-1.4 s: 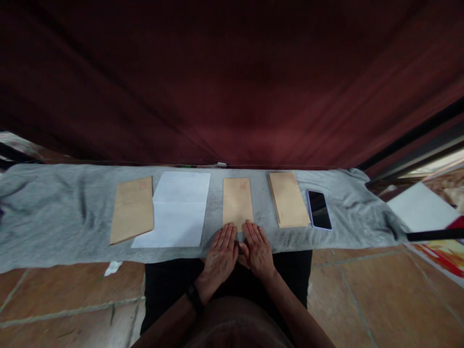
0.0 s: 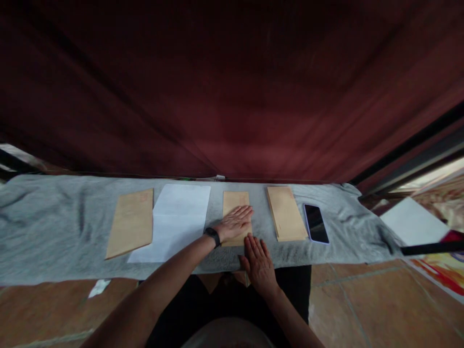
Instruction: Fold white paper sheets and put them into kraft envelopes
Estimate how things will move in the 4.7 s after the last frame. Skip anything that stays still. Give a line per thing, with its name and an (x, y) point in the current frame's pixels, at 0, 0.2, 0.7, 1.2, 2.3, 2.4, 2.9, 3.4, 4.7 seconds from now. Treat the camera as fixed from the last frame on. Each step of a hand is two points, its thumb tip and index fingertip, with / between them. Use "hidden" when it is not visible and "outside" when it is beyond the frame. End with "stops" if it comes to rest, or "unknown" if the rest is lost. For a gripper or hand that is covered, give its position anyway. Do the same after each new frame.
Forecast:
left hand: (249, 224)/(253, 213) (248, 237)/(253, 225) (237, 265)/(239, 242) (233, 252)/(239, 234) (236, 245)/(238, 249) (237, 250)/(239, 256) (233, 207)/(235, 197) (240, 220)/(245, 209) (238, 277)/(240, 248)
right hand: (243, 258)/(245, 239) (243, 259)/(245, 241) (248, 258)/(251, 239) (252, 237)/(250, 234) (241, 255)/(237, 240) (239, 257)/(236, 242) (239, 256)/(235, 242) (241, 256)/(235, 242) (234, 252)/(229, 236)

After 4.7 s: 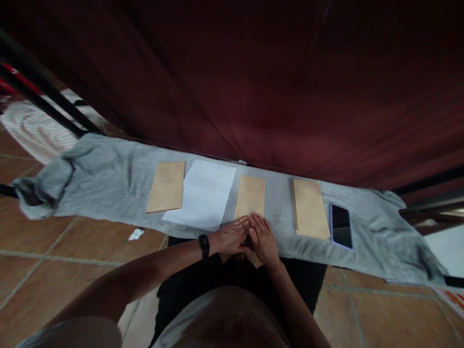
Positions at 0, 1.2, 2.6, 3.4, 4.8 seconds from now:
left hand: (252, 254)/(257, 230) (240, 246)/(243, 225) (239, 246)/(242, 226) (243, 236)/(247, 217) (262, 202)/(265, 191)
right hand: (252, 232)/(248, 217) (247, 221)/(245, 209) (238, 220)/(236, 207) (247, 242)/(249, 224) (250, 239)/(249, 223)

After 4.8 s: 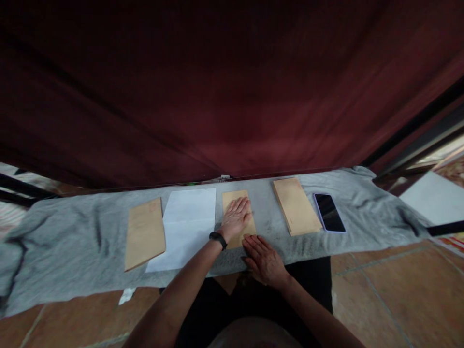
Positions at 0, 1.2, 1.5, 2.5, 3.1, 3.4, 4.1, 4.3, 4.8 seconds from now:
kraft envelope: (239, 218) (240, 218) (240, 218) (240, 218) (240, 217) (240, 215) (300, 202) (300, 206) (297, 204)
left hand: (250, 215)/(250, 202) (251, 218)/(250, 204) (251, 209)/(249, 197) (247, 253)/(249, 234) (240, 262)/(234, 241) stops
right hand: (247, 260)/(241, 243) (250, 258)/(243, 245) (250, 258)/(242, 245) (252, 258)/(244, 247) (255, 240)/(254, 236) (248, 238)/(246, 241) (319, 220)/(317, 228) (318, 222)/(318, 231) (312, 222)/(311, 231)

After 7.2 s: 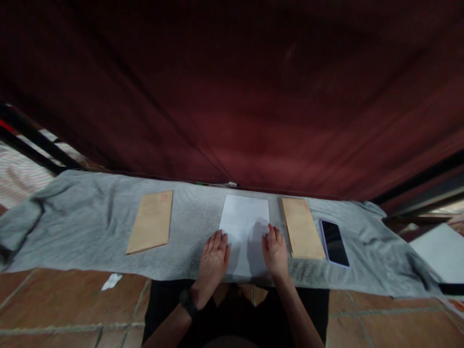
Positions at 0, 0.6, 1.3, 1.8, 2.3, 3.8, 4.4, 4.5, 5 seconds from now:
left hand: (229, 246)/(228, 234) (241, 228)/(238, 213) (250, 217)/(250, 203) (244, 211)/(245, 200) (233, 208)/(230, 197) (222, 275)/(231, 256) (220, 270)/(231, 258) (218, 270)/(232, 259) (218, 275)/(230, 275)
right hand: (264, 237)/(266, 226) (252, 235)/(255, 221) (249, 209)/(247, 201) (246, 210)/(247, 200) (257, 212)/(261, 202) (266, 272)/(268, 252) (267, 279)/(264, 257) (268, 280)/(264, 258) (278, 276)/(265, 263)

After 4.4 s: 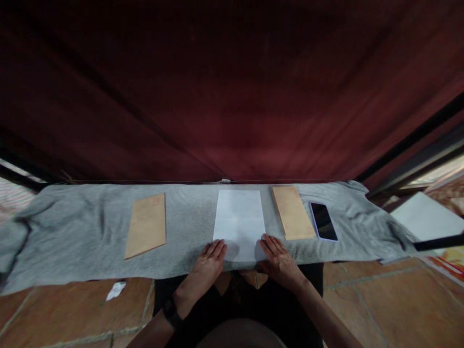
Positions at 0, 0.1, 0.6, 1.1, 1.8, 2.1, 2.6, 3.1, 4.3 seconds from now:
white paper sheet: (239, 223) (239, 223) (238, 229) (239, 234) (239, 223) (240, 221) (239, 218) stops
left hand: (219, 261)/(229, 249) (218, 261)/(230, 250) (217, 265)/(229, 264) (207, 260)/(223, 254) (216, 231)/(216, 238) (217, 226)/(215, 232) (219, 218)/(215, 223) (219, 214)/(215, 219) (247, 216)/(245, 207)
right hand: (264, 262)/(259, 243) (265, 263)/(259, 244) (274, 258)/(260, 249) (267, 259)/(260, 255) (264, 230)/(263, 234) (263, 227)/(264, 232) (261, 219)/(264, 224) (262, 214)/(265, 217) (243, 225)/(239, 211)

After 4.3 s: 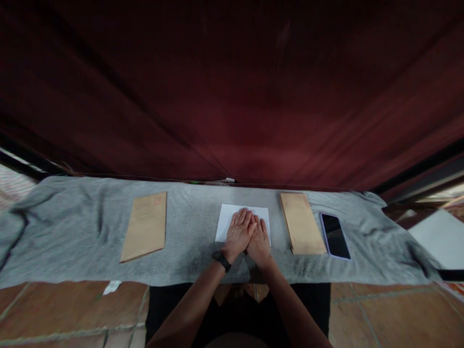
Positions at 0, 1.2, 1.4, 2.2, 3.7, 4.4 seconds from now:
left hand: (253, 224)/(251, 213) (228, 224)/(223, 210) (228, 224)/(223, 210) (227, 225)/(223, 211) (244, 236)/(246, 220) (229, 225)/(227, 210)
right hand: (247, 233)/(244, 217) (261, 224)/(266, 212) (261, 224)/(266, 212) (262, 225)/(266, 213) (245, 223)/(245, 212) (257, 223)/(261, 211)

